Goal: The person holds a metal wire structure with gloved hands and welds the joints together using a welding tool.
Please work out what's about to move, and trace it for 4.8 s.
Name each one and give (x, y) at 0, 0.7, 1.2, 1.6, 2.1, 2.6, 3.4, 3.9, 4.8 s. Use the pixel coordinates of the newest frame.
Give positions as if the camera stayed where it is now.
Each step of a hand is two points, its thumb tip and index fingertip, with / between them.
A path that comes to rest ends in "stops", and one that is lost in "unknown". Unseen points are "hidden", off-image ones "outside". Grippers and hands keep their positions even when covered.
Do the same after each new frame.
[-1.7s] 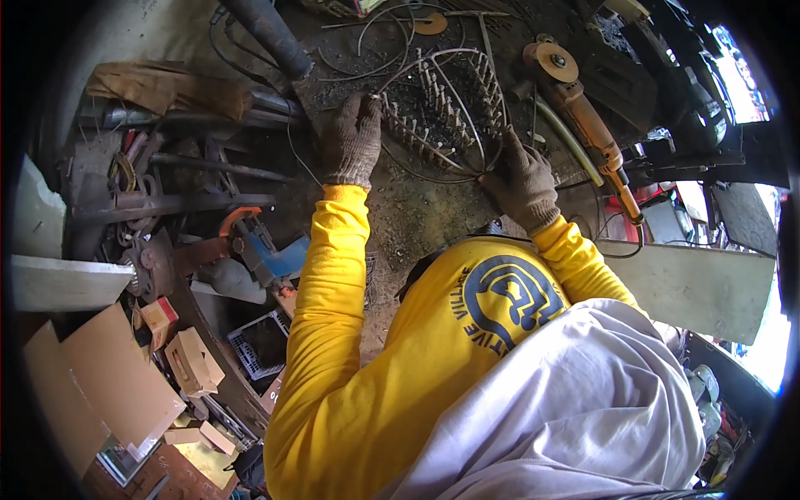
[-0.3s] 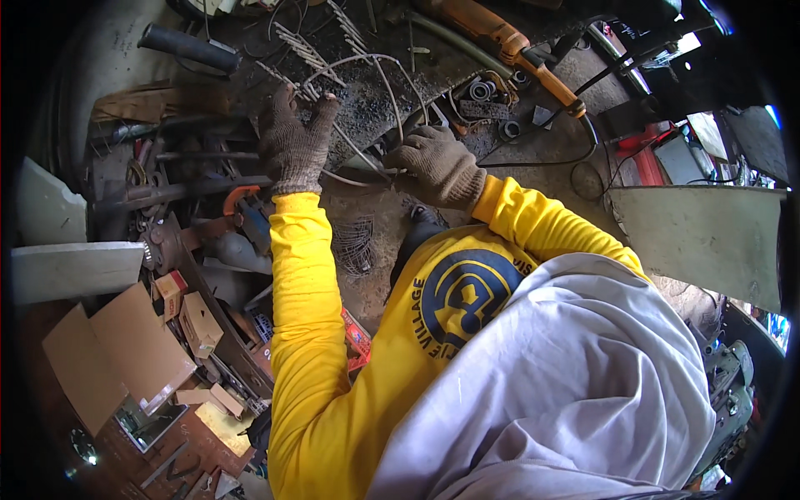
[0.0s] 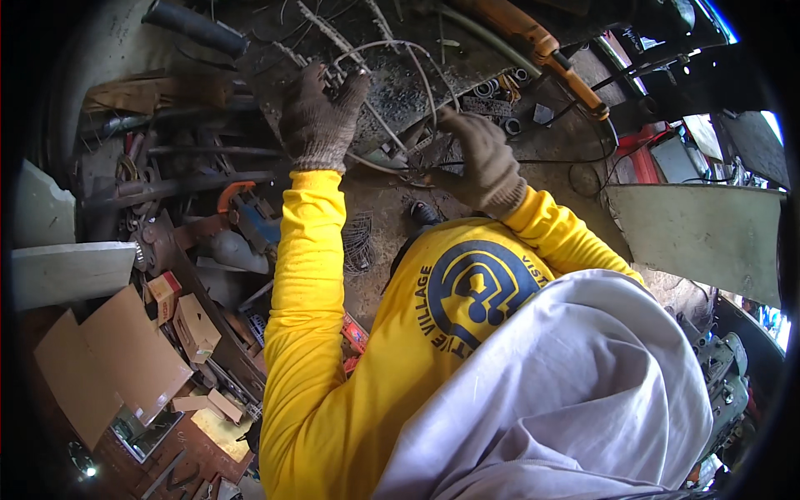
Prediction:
dome-shaped metal wire frame: (385, 110) (388, 121) (379, 125) (377, 125) (373, 123) (371, 124) (373, 119) (373, 126) (373, 130)
left hand: (364, 81)/(316, 67) (359, 89)/(322, 72) (317, 83)/(321, 76) (321, 101)/(293, 87) (411, 208)/(362, 176) (407, 207)/(368, 178) (424, 194)/(401, 167) (421, 196)/(398, 173) (422, 196)/(395, 174)
right hand: (435, 168)/(441, 112) (448, 156)/(446, 139) (446, 157)/(440, 150) (449, 158)/(442, 149) (447, 158)/(440, 150) (445, 155)/(437, 144) (461, 146)/(454, 138) (478, 147)/(469, 135) (476, 153)/(468, 141)

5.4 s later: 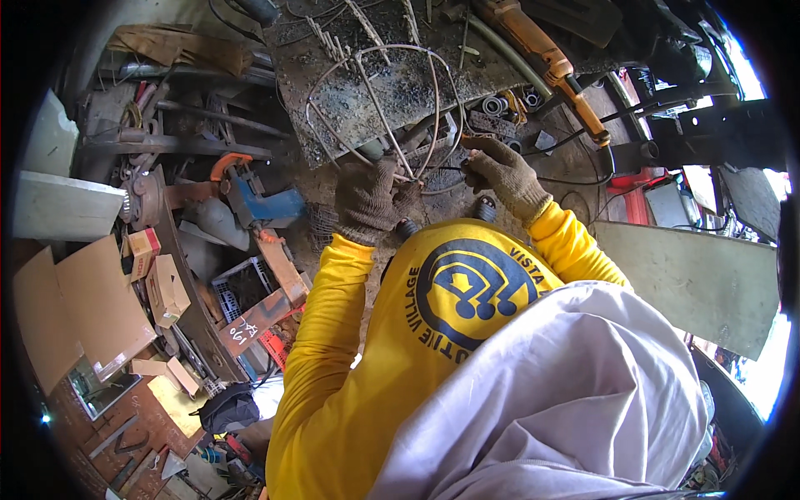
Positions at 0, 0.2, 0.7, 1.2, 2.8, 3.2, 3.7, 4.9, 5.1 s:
welding electrode holder with rod: hidden hidden hidden (679, 93) (616, 208) (603, 213) (590, 207) (576, 203) (574, 200)
left hand: (415, 184)/(394, 162) (422, 188)/(397, 166) (406, 189)/(380, 183) (414, 189)/(383, 177) (426, 191)/(397, 167) (420, 205)/(396, 171) (424, 194)/(395, 171) (418, 198)/(391, 178) (419, 198)/(391, 179)
right hand: (472, 154)/(463, 147) (490, 144)/(482, 133) (664, 89)/(677, 90) (663, 83)/(675, 92) (584, 237)/(585, 217) (571, 243)/(575, 219) (562, 241)/(563, 218) (555, 236)/(554, 216) (554, 235)/(554, 214)

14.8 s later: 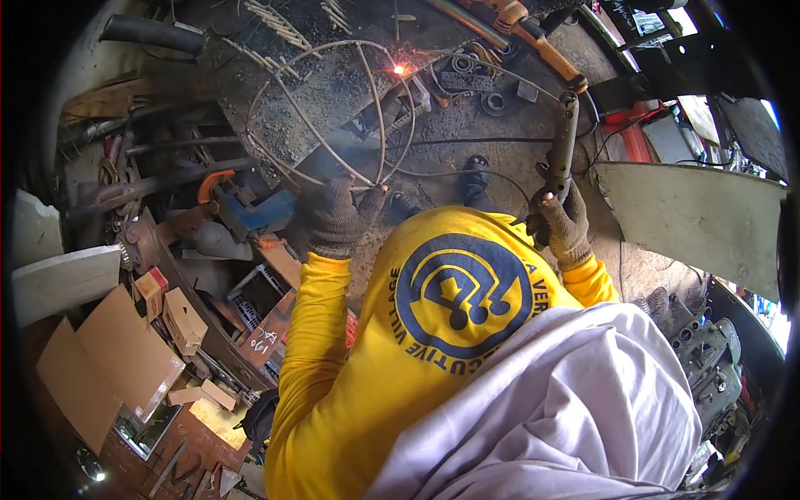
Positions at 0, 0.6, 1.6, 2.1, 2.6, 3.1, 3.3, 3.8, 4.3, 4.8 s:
dome-shaped metal wire frame: (330, 115) (326, 121) (346, 121) (344, 123) (348, 117) (346, 119) (358, 119) stops
welding electrode holder with rod: (562, 150) (560, 166) (408, 268) (410, 263) (412, 259) (406, 256) (404, 256) (391, 278) (405, 264) (405, 261)
left hand: (385, 191)/(348, 176) (380, 195)/(354, 169) (303, 59)/(306, 55) (301, 61)/(298, 60) (299, 60)/(305, 48) (297, 62)/(303, 54) (305, 59)/(308, 50) (310, 58)/(310, 46) (305, 54)/(310, 48) (312, 53)/(316, 49)
right hand: (544, 194)/(540, 168) (531, 229)/(530, 176) (419, 278)/(413, 268) (417, 283)/(415, 261) (416, 284)/(418, 254) (416, 281)/(415, 254) (418, 279)/(415, 255) (397, 280)/(393, 272) (413, 283)/(414, 264) (415, 282)/(419, 264)

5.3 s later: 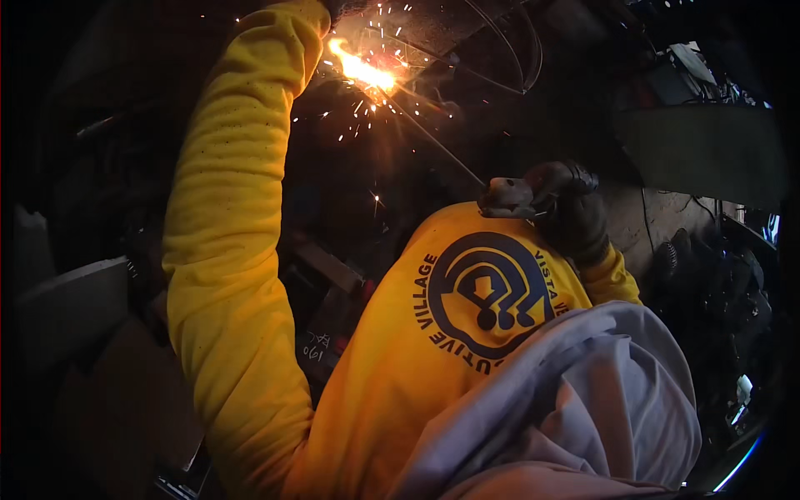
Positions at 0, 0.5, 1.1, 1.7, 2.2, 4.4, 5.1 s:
right hand: (533, 199)/(538, 187) (534, 203)/(536, 183) (535, 205)/(540, 180) (535, 201)/(541, 171) (537, 201)/(533, 183) (530, 189)/(527, 174) (549, 189)/(527, 188)

